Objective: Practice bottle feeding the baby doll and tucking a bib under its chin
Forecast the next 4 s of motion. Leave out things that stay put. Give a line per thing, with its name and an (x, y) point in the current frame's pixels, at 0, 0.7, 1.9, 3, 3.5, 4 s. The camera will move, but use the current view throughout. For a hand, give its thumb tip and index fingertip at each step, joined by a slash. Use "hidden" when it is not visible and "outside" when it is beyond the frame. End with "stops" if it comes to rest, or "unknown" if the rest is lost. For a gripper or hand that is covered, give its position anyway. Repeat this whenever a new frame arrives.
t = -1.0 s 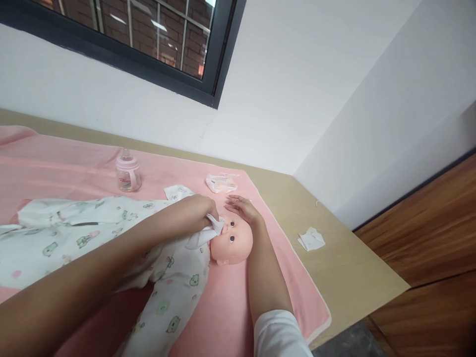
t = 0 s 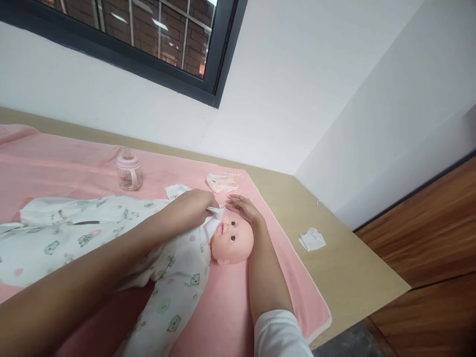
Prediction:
white tissue: (212, 221) (214, 217) (217, 225) (213, 218) (202, 185) (199, 187)
right hand: (232, 200)/(230, 196) (232, 199)/(230, 196) (232, 199)/(230, 196) (232, 199)/(230, 196) (234, 194)/(233, 189) (203, 192)/(201, 167)

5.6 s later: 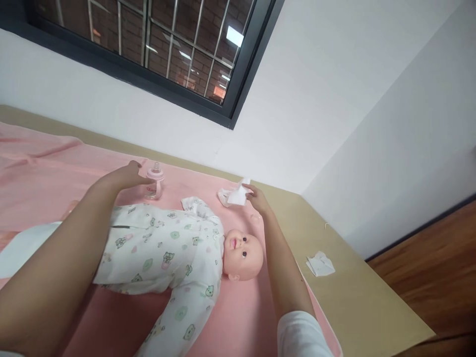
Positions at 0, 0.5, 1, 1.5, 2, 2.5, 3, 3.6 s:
pink-handled baby bottle: (154, 181) (153, 182) (152, 182) (152, 182) (152, 182) (167, 166) (208, 191) (219, 200)
clear bottle cap: (254, 218) (255, 216) (256, 214) (256, 220) (256, 219) (259, 218) (264, 194) (250, 197)
right hand: (246, 194)/(241, 185) (241, 196)/(239, 190) (255, 212)/(261, 206) (254, 217)/(262, 211) (253, 219)/(261, 211) (254, 216)/(264, 208) (254, 192)/(264, 178) (230, 217)/(249, 170)

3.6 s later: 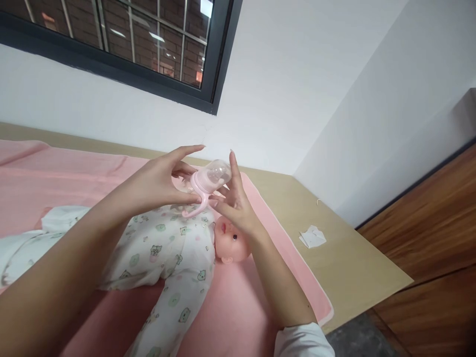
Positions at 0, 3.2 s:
pink-handled baby bottle: (199, 185) (263, 200)
clear bottle cap: (218, 174) (268, 192)
right hand: (208, 200)/(228, 151) (258, 201)/(274, 185)

